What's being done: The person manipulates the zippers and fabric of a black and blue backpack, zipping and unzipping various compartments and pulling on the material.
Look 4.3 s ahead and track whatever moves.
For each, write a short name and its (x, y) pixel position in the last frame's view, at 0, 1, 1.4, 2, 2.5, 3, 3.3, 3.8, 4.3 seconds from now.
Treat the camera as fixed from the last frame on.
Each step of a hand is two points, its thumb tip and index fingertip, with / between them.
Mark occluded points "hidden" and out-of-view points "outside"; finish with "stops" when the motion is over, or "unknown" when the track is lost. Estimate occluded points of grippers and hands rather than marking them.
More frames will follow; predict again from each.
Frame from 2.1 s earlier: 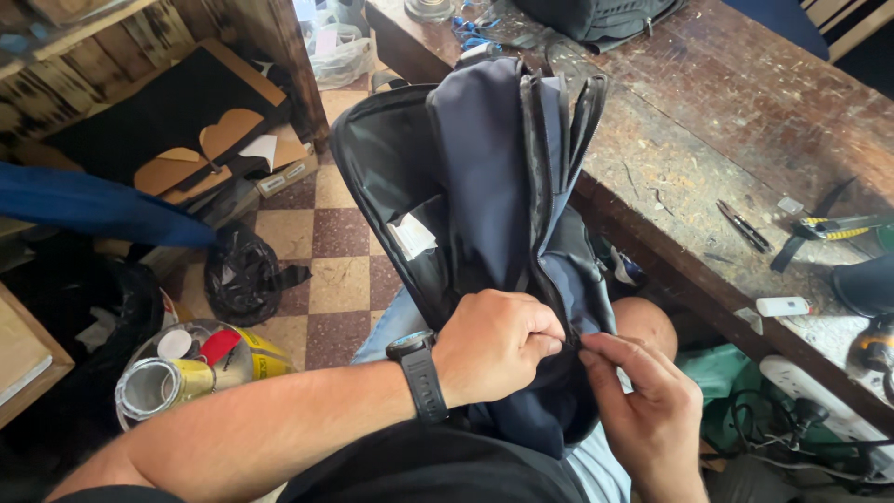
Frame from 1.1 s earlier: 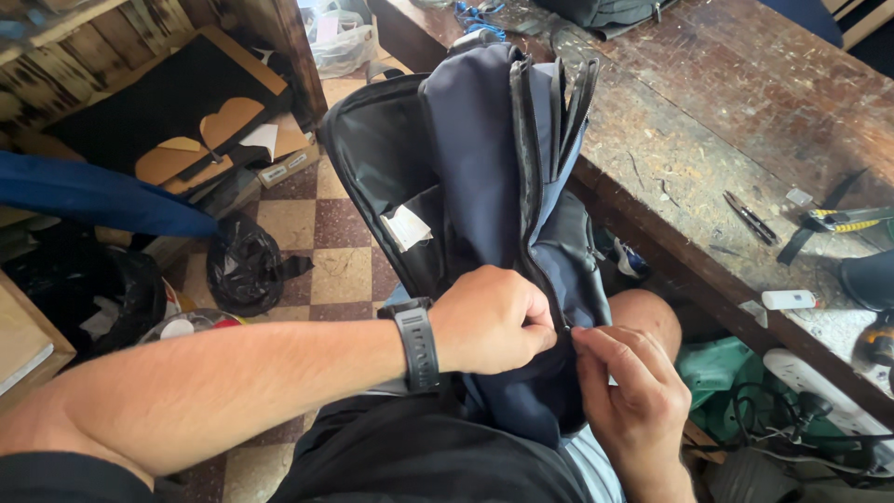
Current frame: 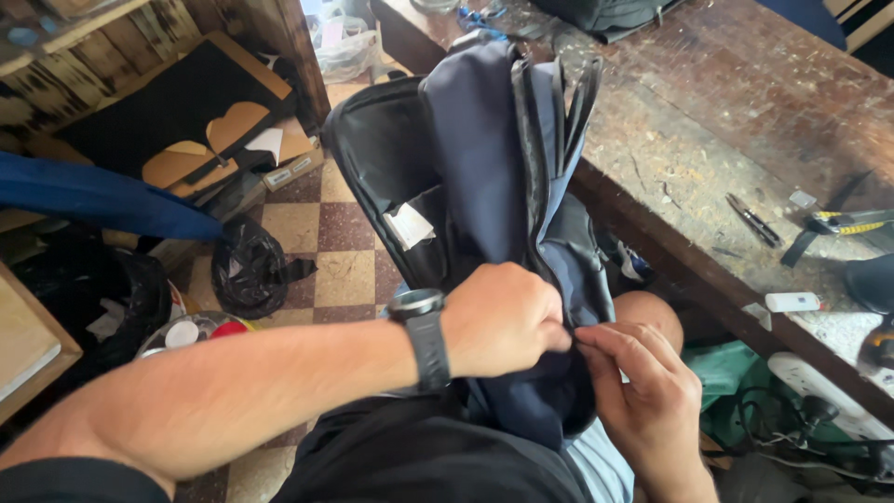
black and blue backpack: (487, 235) (498, 232) (503, 228) (499, 224) (502, 224) (495, 226) stops
left hand: (562, 338)/(535, 340) (566, 326)/(558, 334) (568, 324)/(563, 330) (568, 321)/(550, 327) (570, 316)/(551, 323) (560, 320)/(545, 330) (558, 325)/(549, 333) (559, 325)/(560, 335) (584, 348)/(555, 336)
right hand: (588, 341)/(582, 332) (608, 341)/(598, 339) (601, 332)/(596, 332) (619, 328)/(596, 327) (613, 316)/(594, 314) (610, 332)/(596, 319) (593, 339)/(589, 326) (593, 342)/(592, 333) (590, 339)/(591, 335)

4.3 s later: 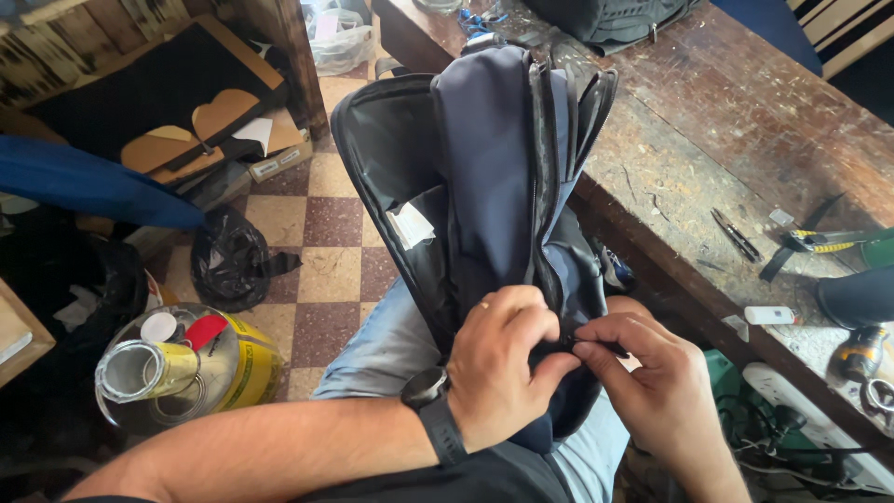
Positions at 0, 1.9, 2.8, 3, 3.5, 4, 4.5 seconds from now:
left hand: (578, 356)/(551, 343) (604, 363)/(564, 380) (559, 347)/(553, 354) (553, 342)/(556, 348) (544, 328)/(548, 334) (548, 324)/(545, 336) (551, 323)/(542, 336)
right hand: (583, 347)/(584, 343) (589, 350)/(589, 347) (599, 349)/(592, 331) (595, 343)/(585, 324) (572, 333)/(572, 319) (581, 335)/(578, 323) (590, 332)/(580, 323)

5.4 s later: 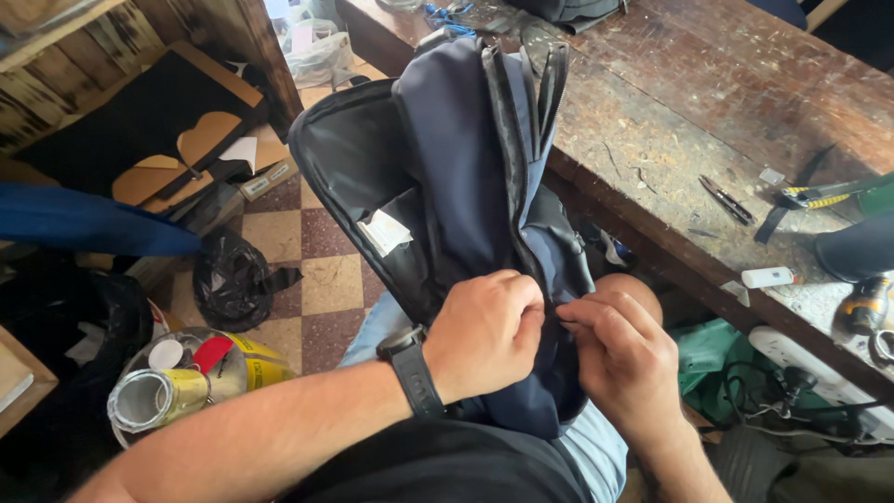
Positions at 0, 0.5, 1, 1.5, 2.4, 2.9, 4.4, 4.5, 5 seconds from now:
left hand: (533, 310)/(529, 318) (535, 308)/(535, 315) (523, 315)/(517, 321) (530, 307)/(531, 318) (527, 307)/(520, 319) (531, 307)/(527, 316) (531, 299)/(532, 305) (532, 300)/(530, 305) (536, 289)/(531, 300)
right hand: (588, 315)/(566, 313) (573, 309)/(564, 312) (559, 315)/(555, 309) (571, 304)/(559, 308) (568, 310)/(558, 311) (561, 309)/(552, 305) (570, 295)/(550, 293) (570, 290)/(552, 294) (559, 289)/(557, 289)

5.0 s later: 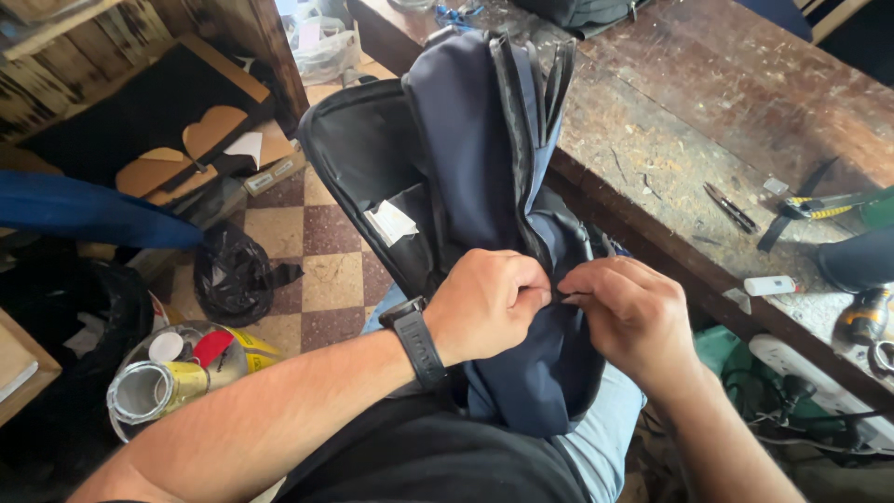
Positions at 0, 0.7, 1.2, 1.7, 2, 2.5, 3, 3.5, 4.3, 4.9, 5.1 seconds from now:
left hand: (542, 288)/(536, 298) (520, 301)/(509, 307) (522, 299)/(515, 304) (523, 300)/(532, 306) (529, 304)/(532, 307) (526, 307)/(532, 310) (527, 297)/(534, 312) (531, 301)/(532, 308) (523, 295)/(525, 308) stops
right hand: (564, 289)/(563, 288) (555, 299)/(547, 294) (559, 298)/(553, 296) (576, 302)/(567, 297) (567, 308)/(559, 293) (569, 307)/(563, 298) (574, 293)/(561, 297) (565, 296)/(564, 298) (567, 287)/(550, 296) (561, 293)/(549, 294) (566, 282)/(547, 291)

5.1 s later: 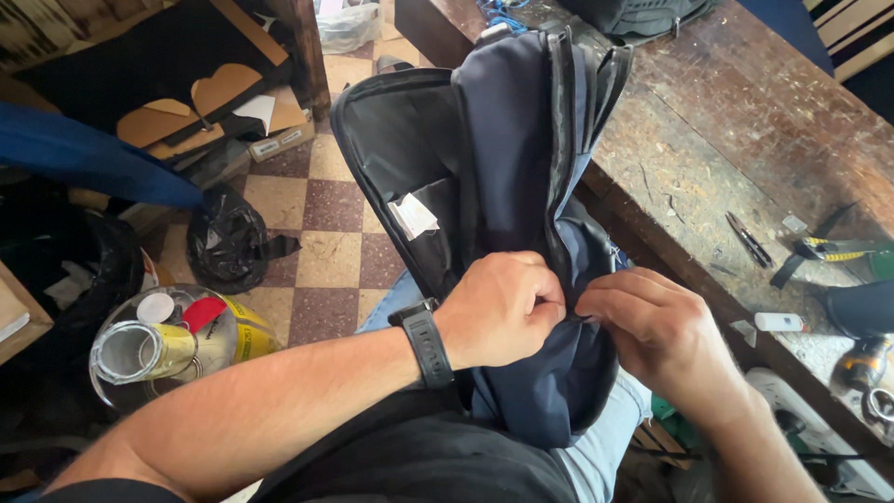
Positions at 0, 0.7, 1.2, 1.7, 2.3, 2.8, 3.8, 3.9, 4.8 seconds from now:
black and blue backpack: (500, 225) (499, 226) (498, 225) (501, 225) (497, 225) (497, 234) (516, 240) (519, 241) (554, 238)
left hand: (550, 303)/(557, 316) (550, 316)/(550, 321) (547, 304)/(553, 316) (550, 302)/(555, 310) (559, 305)/(556, 310) (556, 321)/(553, 315) (574, 306)/(578, 321) (582, 307)/(585, 324) (624, 342)/(614, 350)
right hand: (604, 303)/(583, 309) (596, 315)/(579, 309) (600, 300)/(577, 311) (600, 299)/(578, 310) (587, 335)/(587, 293) (592, 336)/(587, 306) (620, 319)/(603, 320) (623, 325)/(606, 327) (637, 366)/(637, 349)

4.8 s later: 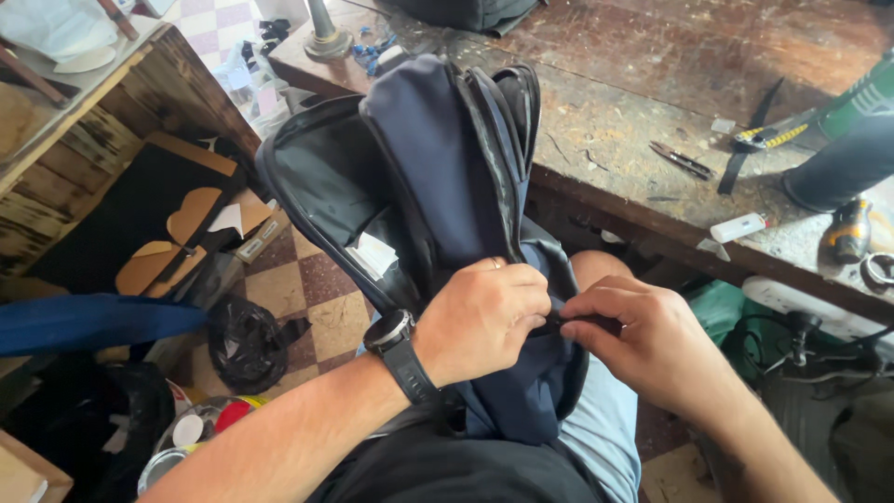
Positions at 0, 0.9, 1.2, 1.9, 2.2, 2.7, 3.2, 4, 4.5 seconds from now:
left hand: (539, 314)/(533, 326) (535, 335)/(522, 341) (533, 330)/(527, 335) (534, 322)/(531, 335) stops
right hand: (566, 331)/(563, 315) (567, 337)/(564, 322) (562, 340)/(561, 325) (562, 335)/(563, 330) (563, 337)/(564, 328) (566, 336)/(571, 316) (562, 332)/(560, 339) (567, 337)/(563, 334) (556, 334)/(552, 345)

